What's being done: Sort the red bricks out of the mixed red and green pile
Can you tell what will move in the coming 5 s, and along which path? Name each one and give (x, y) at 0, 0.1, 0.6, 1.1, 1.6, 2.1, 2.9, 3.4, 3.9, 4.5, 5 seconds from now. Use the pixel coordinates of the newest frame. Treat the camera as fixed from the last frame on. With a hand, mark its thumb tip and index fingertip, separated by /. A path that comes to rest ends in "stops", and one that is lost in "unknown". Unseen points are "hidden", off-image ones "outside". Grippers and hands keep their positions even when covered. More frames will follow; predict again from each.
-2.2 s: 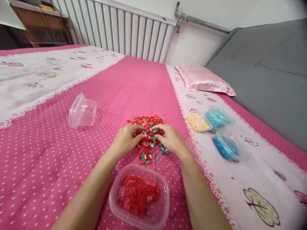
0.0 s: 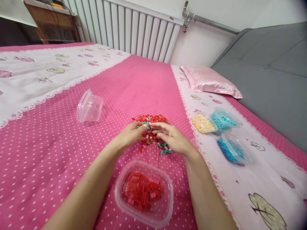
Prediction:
left hand: (151, 125)/(149, 129) (149, 122)/(148, 124) (134, 110)/(139, 116) (131, 117)/(136, 117) (132, 118)/(137, 117) (133, 119)/(138, 118) (142, 119)/(152, 120) (139, 118)/(149, 119) (141, 118)/(153, 120) (138, 117)/(149, 119) (139, 117)/(150, 119)
right hand: (158, 135)/(148, 125) (160, 130)/(153, 122) (144, 158)/(130, 155) (164, 124)/(160, 118) (160, 128)/(156, 125) (161, 128)/(158, 126) (164, 120)/(161, 116) (160, 127)/(156, 126) (159, 121)/(154, 115) (162, 130)/(160, 130) (166, 119)/(163, 117)

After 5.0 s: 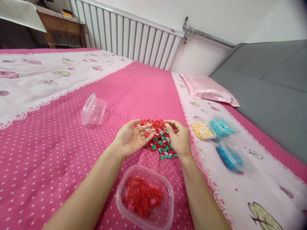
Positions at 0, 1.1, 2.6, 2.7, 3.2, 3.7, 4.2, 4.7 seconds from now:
left hand: (142, 122)/(152, 124) (141, 122)/(151, 125) (142, 123)/(151, 125) (138, 123)/(146, 123) (138, 123)/(145, 123) (139, 123)/(146, 123) (139, 123)/(146, 123) (147, 123)/(157, 127)
right hand: (167, 124)/(165, 123) (167, 137)/(163, 132) (165, 126)/(163, 124) (163, 131)/(161, 128) (162, 139)/(160, 136) (163, 139)/(160, 134) (165, 136)/(161, 134) (163, 126)/(162, 121)

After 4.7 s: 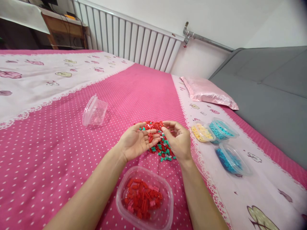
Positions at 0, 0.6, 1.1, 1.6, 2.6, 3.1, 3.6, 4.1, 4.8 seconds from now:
pile of mixed red and green bricks: (159, 141) (150, 136) (154, 138) stops
handful of red bricks: (150, 137) (137, 131) (138, 132) (144, 135) (149, 137) (144, 134) (134, 133) stops
left hand: (148, 125)/(158, 129) (134, 122)/(140, 121) (136, 123)/(142, 122) (141, 125)/(148, 124) (147, 126)/(155, 126) (144, 126)/(149, 126) (138, 126)/(137, 126) stops
right hand: (164, 128)/(163, 123) (153, 138)/(147, 132) (160, 135)/(155, 130) (161, 131)/(159, 127) (157, 132)/(151, 130) (169, 128)/(165, 125) (161, 140)/(156, 139) (163, 139)/(160, 133) (159, 140)/(157, 137)

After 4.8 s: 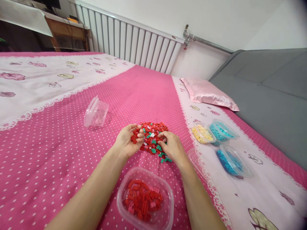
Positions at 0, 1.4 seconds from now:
right hand: (160, 141)/(157, 138) (161, 132)/(159, 129)

